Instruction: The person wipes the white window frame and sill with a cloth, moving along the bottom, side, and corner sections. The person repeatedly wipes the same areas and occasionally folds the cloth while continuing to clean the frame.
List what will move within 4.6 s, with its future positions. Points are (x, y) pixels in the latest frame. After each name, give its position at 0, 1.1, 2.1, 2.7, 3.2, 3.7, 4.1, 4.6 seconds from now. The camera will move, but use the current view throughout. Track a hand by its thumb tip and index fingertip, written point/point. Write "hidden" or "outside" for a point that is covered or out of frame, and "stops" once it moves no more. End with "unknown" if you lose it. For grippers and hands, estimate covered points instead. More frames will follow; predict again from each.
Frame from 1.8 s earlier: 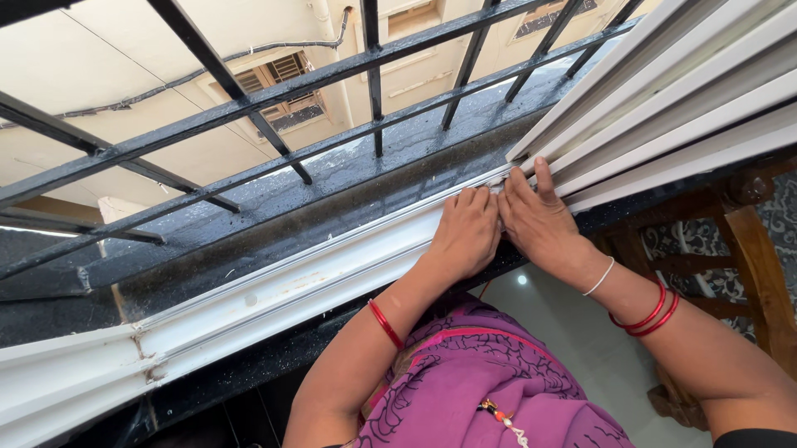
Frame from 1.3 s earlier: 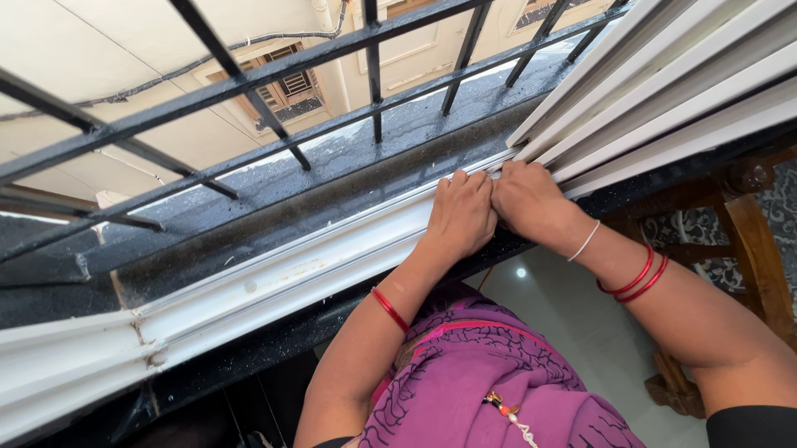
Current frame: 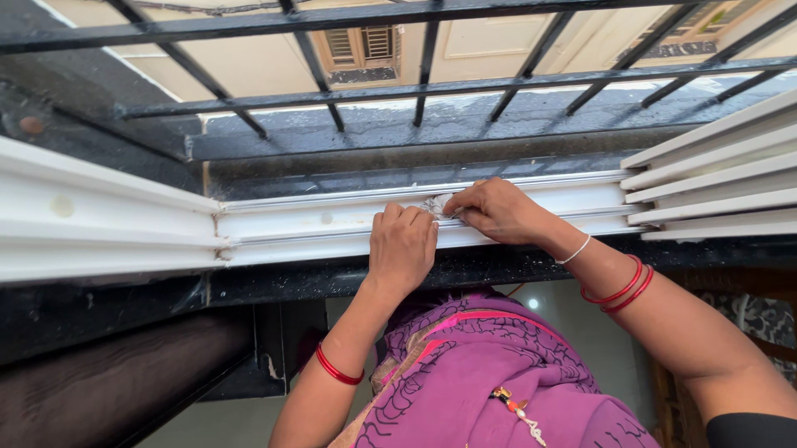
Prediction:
white cleaning cloth: (436, 207) (300, 222) (512, 201) (563, 192) (502, 196) (550, 188) (557, 183) (568, 185)
left hand: (437, 226)/(432, 224) (294, 239)/(281, 220) (505, 227)/(504, 210) (547, 233)/(553, 201) (484, 233)/(485, 208) (530, 216)/(524, 200) (552, 225)/(562, 187) (558, 219)/(569, 188)
right hand: (463, 217)/(449, 210) (323, 264)/(318, 229) (507, 239)/(513, 198) (543, 249)/(565, 201) (477, 255)/(491, 203) (522, 244)/(541, 197) (555, 237)/(597, 204) (557, 239)/(590, 194)

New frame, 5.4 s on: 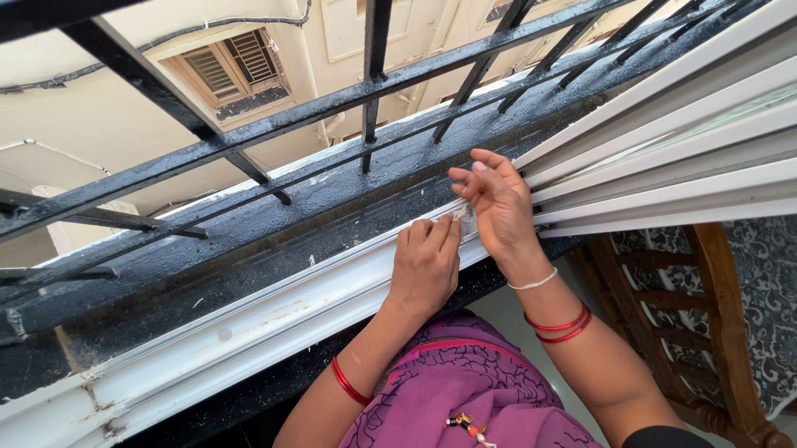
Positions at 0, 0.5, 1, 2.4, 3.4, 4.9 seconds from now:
white cleaning cloth: (462, 217) (459, 221) (463, 214) (419, 250) (250, 315) (267, 320)
left hand: (453, 249)/(457, 220) (449, 241)/(447, 221) (450, 255)/(448, 223) (412, 270)/(407, 267) (224, 336)/(194, 308) (299, 348)/(263, 321)
right hand: (479, 165)/(475, 149) (466, 191)/(461, 173) (459, 248)/(453, 226) (428, 258)/(418, 236) (272, 278)/(262, 281) (318, 325)/(297, 314)

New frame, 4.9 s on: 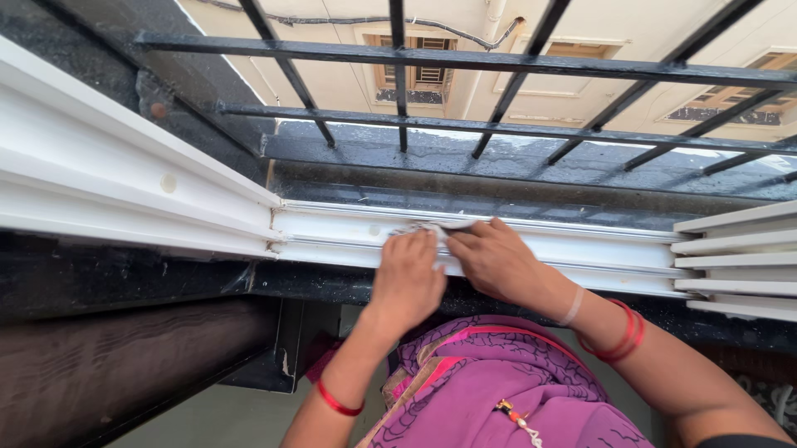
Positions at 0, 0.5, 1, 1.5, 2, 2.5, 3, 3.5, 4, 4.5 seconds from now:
white cleaning cloth: (430, 234) (367, 223) (280, 220) (317, 223) (305, 225) (273, 196) outside (179, 175) (206, 179) (166, 179)
left hand: (444, 269)/(431, 232) (380, 252)/(371, 222) (302, 258)/(287, 227) (322, 242)/(317, 224) (304, 239)/(298, 225) (285, 232)/(250, 213) (160, 238)/(98, 181) (266, 249)/(246, 206) (250, 238)/(238, 191) (218, 246)/(188, 209)
right hand: (462, 262)/(450, 244) (398, 264)/(387, 238) (305, 260)/(299, 241) (349, 253)/(343, 242) (322, 249)/(302, 226) (282, 187)/(266, 179) (41, 199)/outside (209, 236)/(183, 178) (214, 218)/(199, 192) (190, 204)/(157, 180)

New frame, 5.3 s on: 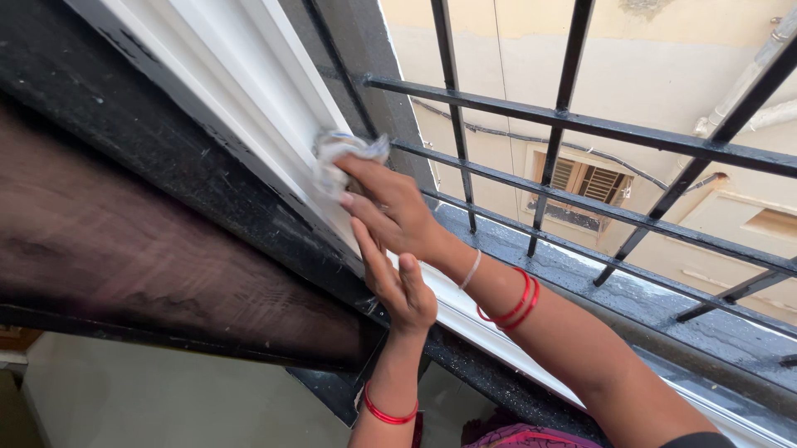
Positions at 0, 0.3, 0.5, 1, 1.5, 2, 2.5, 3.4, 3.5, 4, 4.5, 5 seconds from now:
white cleaning cloth: (345, 159) (373, 189) (389, 174) (352, 130) (309, 79) (303, 93) (345, 150) (341, 124) (344, 127) (383, 207) (380, 186) (396, 205)
left hand: (405, 257)/(357, 216) (416, 257)/(364, 221) (411, 228)/(391, 202) (399, 200)/(348, 167) (399, 179)/(305, 122) (400, 153)/(304, 106) (416, 193)/(338, 161) (435, 165)/(343, 129) (434, 169)/(345, 133) (445, 231)/(382, 211) (443, 222)/(371, 197) (433, 235)/(382, 212)
right hand: (353, 196)/(340, 168) (379, 206)/(367, 196) (400, 180)/(393, 168) (376, 151)/(372, 121) (301, 121)/(305, 73) (322, 105)/(310, 103) (356, 149)/(344, 126) (354, 125)/(333, 108) (358, 132)/(338, 117) (385, 206)/(374, 191) (384, 190)/(372, 179) (401, 208)/(386, 202)

